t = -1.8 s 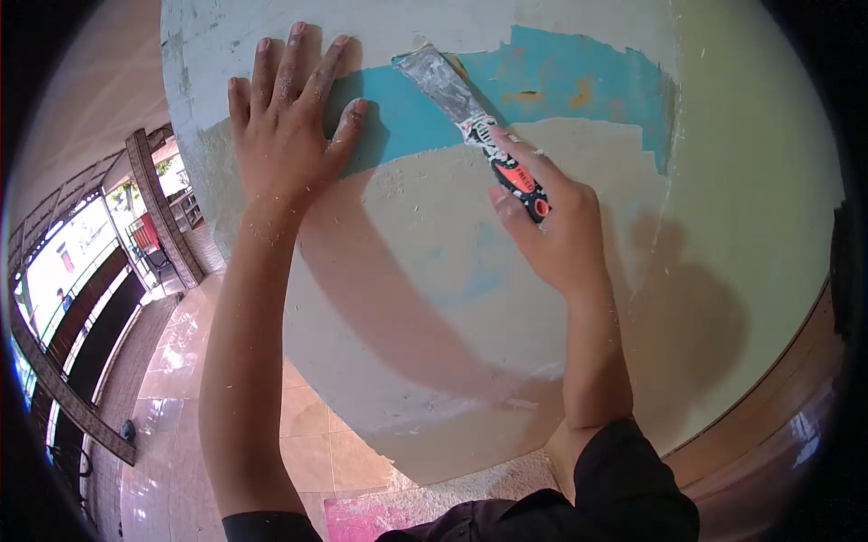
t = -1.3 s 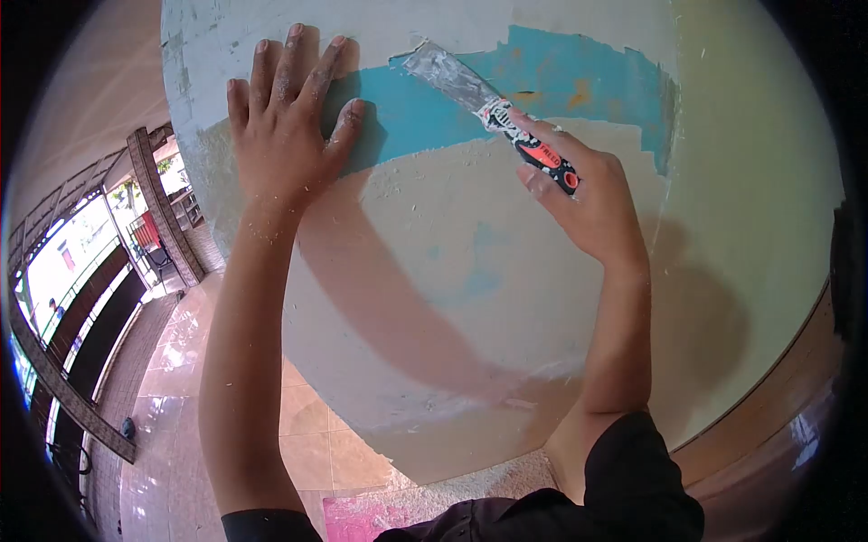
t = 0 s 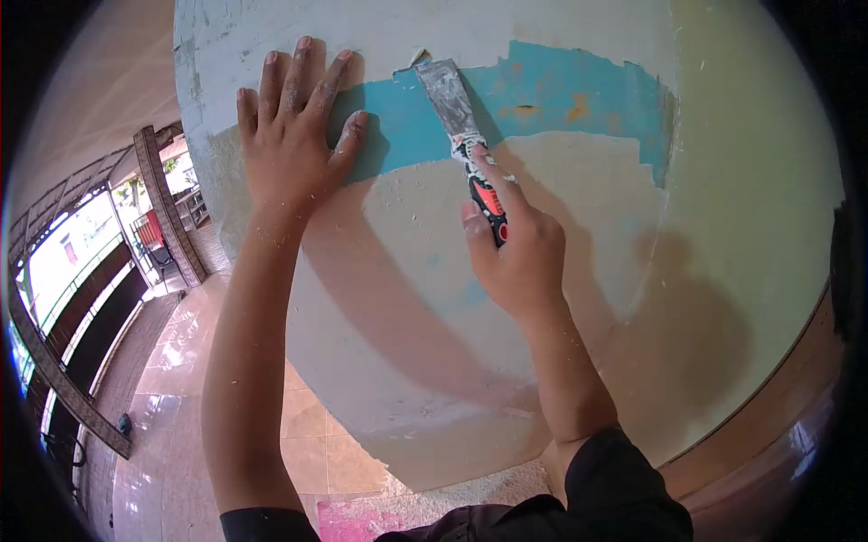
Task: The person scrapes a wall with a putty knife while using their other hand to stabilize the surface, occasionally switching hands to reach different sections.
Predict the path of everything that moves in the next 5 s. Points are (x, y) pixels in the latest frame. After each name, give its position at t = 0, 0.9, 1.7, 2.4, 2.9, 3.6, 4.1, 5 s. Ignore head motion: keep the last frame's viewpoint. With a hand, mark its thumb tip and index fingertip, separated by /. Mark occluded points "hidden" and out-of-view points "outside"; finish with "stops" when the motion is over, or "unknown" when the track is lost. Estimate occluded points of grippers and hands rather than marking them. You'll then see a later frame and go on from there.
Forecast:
putty knife with red and black handle: (467, 142) (469, 136) (489, 154) (524, 134) (555, 131) (569, 121) (617, 130) (649, 131)
right hand: (468, 209)/(478, 153) (468, 199)/(481, 142) (498, 219)/(505, 168) (521, 199)/(539, 147) (547, 185)/(567, 141) (571, 173)/(583, 129) (612, 173)/(625, 138) (650, 170)/(654, 142)

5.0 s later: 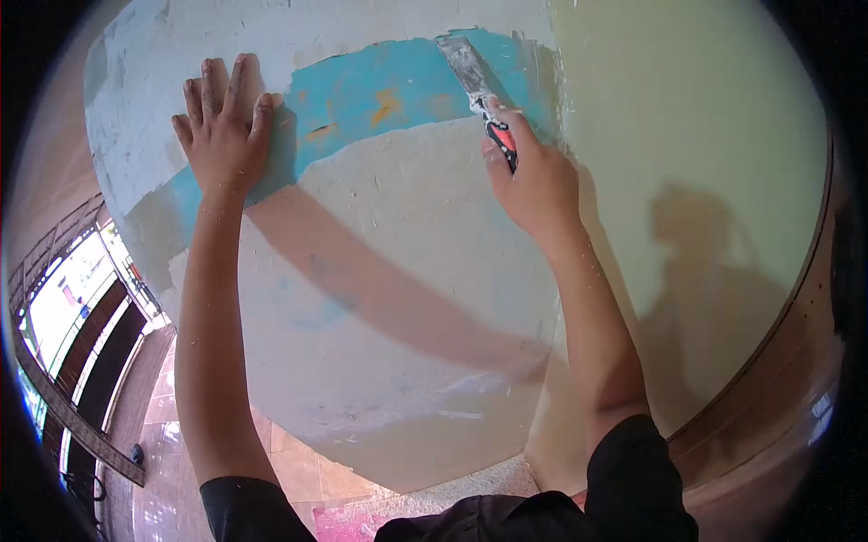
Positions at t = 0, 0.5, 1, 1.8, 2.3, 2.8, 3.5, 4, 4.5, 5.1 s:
putty knife with red and black handle: (481, 100) (480, 79) (506, 84) (549, 101) (545, 104) (564, 108) (553, 103) (461, 121) (242, 236) (194, 294)
right hand: (488, 147)/(498, 111) (486, 128)/(495, 90) (510, 130)/(519, 102) (551, 138)/(562, 116) (547, 145)/(560, 123) (558, 145)/(577, 125) (544, 143)/(563, 119) (476, 175)/(483, 133) (279, 306)/(259, 237) (312, 58)/(314, 12)

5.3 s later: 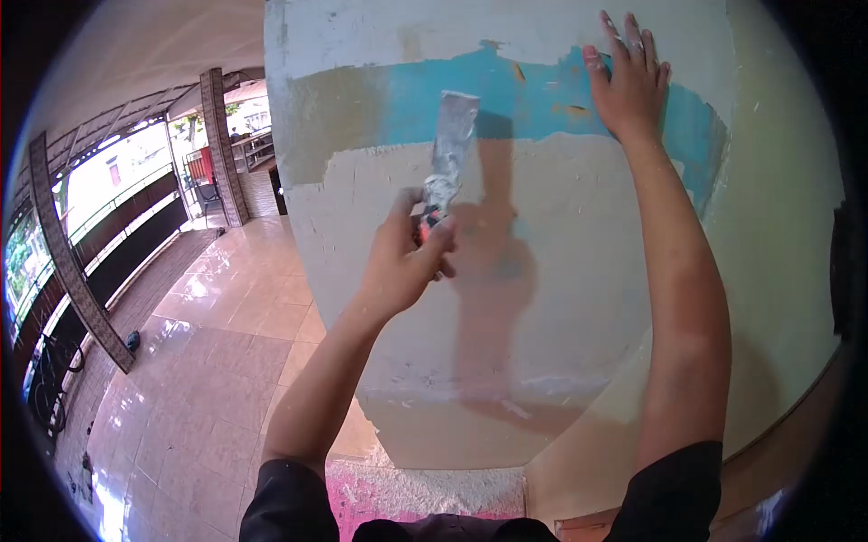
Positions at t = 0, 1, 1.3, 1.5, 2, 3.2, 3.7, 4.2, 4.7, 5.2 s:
putty knife with red and black handle: (441, 183) (492, 134) (498, 128) (503, 125) (507, 161) (527, 138) (545, 163) (537, 151) (499, 139) (462, 109)
left hand: (444, 215)/(437, 206) (509, 152)/(503, 167) (517, 142)/(508, 160) (518, 132)/(512, 153) (517, 174)/(513, 190) (527, 153)/(533, 171) (547, 172)/(548, 205) (541, 162)/(542, 194) (501, 142)/(495, 185) (465, 110)/(431, 158)
right hand: (587, 51)/(602, 14) (598, 73)/(617, 34) (637, 95)/(644, 58) (638, 98)/(647, 60) unknown

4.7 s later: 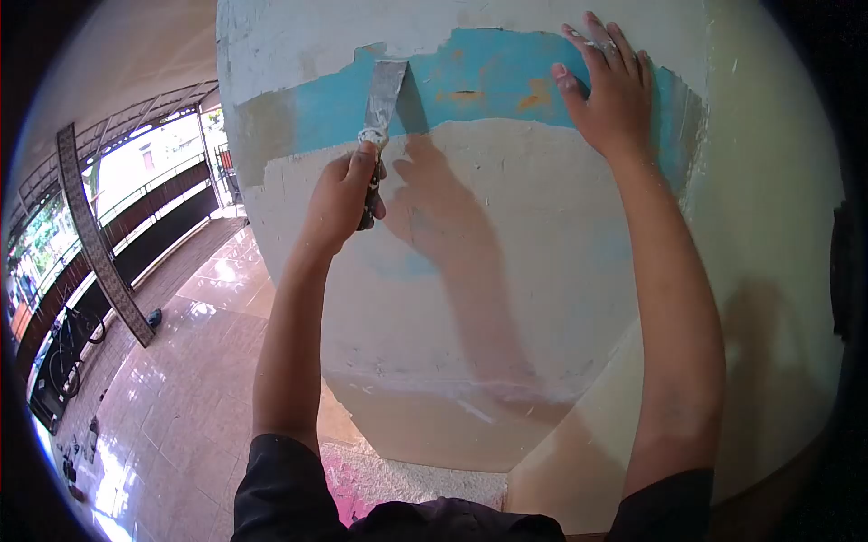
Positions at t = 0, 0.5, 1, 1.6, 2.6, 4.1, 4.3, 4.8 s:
putty knife with red and black handle: (373, 137) (343, 115) (333, 107) (334, 106) (385, 145) (363, 136) (342, 149) (326, 137)
left hand: (368, 140)/(379, 181) (338, 116)/(324, 161) (330, 103)/(307, 153) (326, 101)/(311, 150) (394, 161)/(410, 164) (361, 146)/(389, 156) (335, 154)/(361, 165) (314, 140)/(339, 159)

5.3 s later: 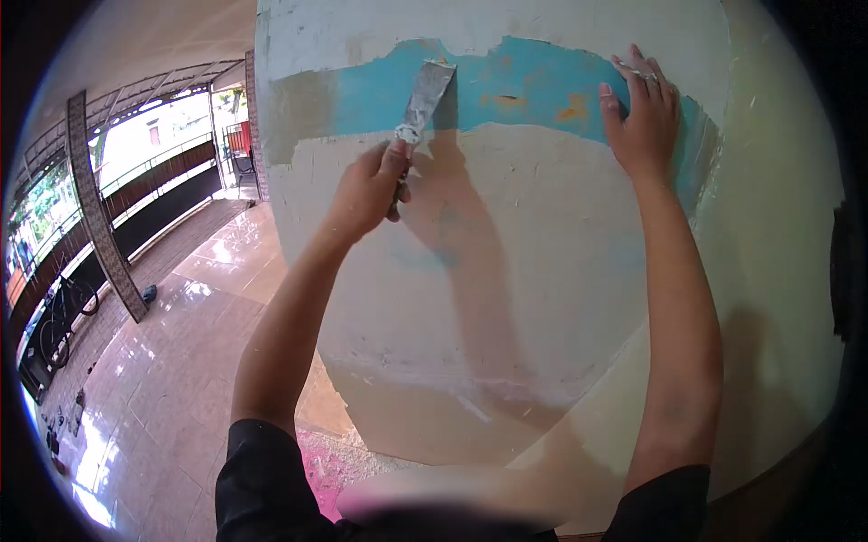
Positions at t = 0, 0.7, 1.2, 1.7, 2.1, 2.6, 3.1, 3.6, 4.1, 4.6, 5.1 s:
putty knife with red and black handle: (408, 133) (418, 129) (383, 150) (393, 158) (467, 118) (522, 135) (522, 139) (508, 126) (483, 124) (466, 129) (463, 130)
left hand: (401, 138)/(410, 165) (409, 137)/(415, 166) (374, 155)/(379, 182) (389, 168)/(366, 186) (462, 138)/(442, 166) (513, 199)/(504, 186) (372, 104)/(361, 56) (355, 75)/(352, 35) stops
right hand: (605, 86)/(613, 58) (606, 87)/(615, 60) (613, 81)/(630, 53) (604, 108)/(635, 69) (555, 186)/(573, 133) (526, 216)/(542, 144) (523, 199)/(543, 154) (508, 188)/(534, 148) (464, 181)/(498, 144) (445, 183)/(480, 146) (441, 180)/(477, 145)

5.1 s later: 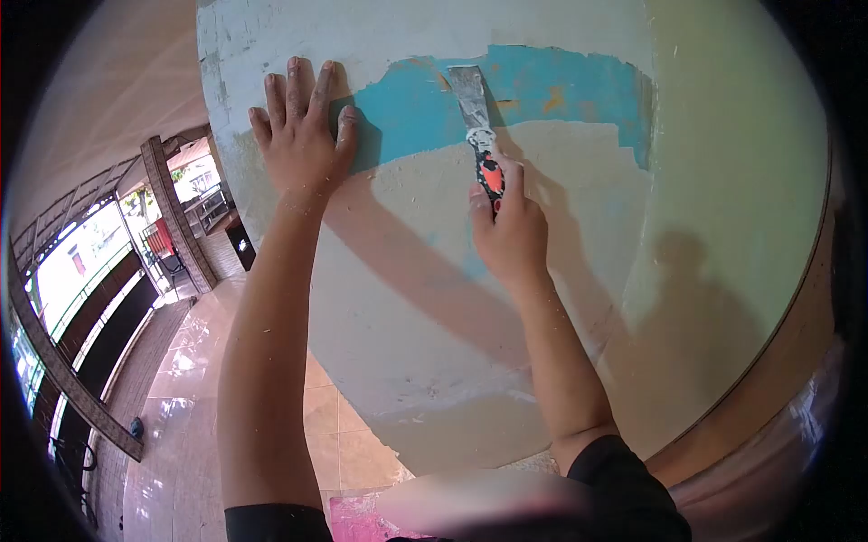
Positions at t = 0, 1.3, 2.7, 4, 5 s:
putty knife with red and black handle: (481, 138) (518, 124) (538, 111) (572, 103) (572, 49)
right hand: (474, 190)/(497, 148) (514, 174)/(534, 139) (540, 154)/(554, 128) (569, 145)/(585, 117) (608, 72)/(592, 47)

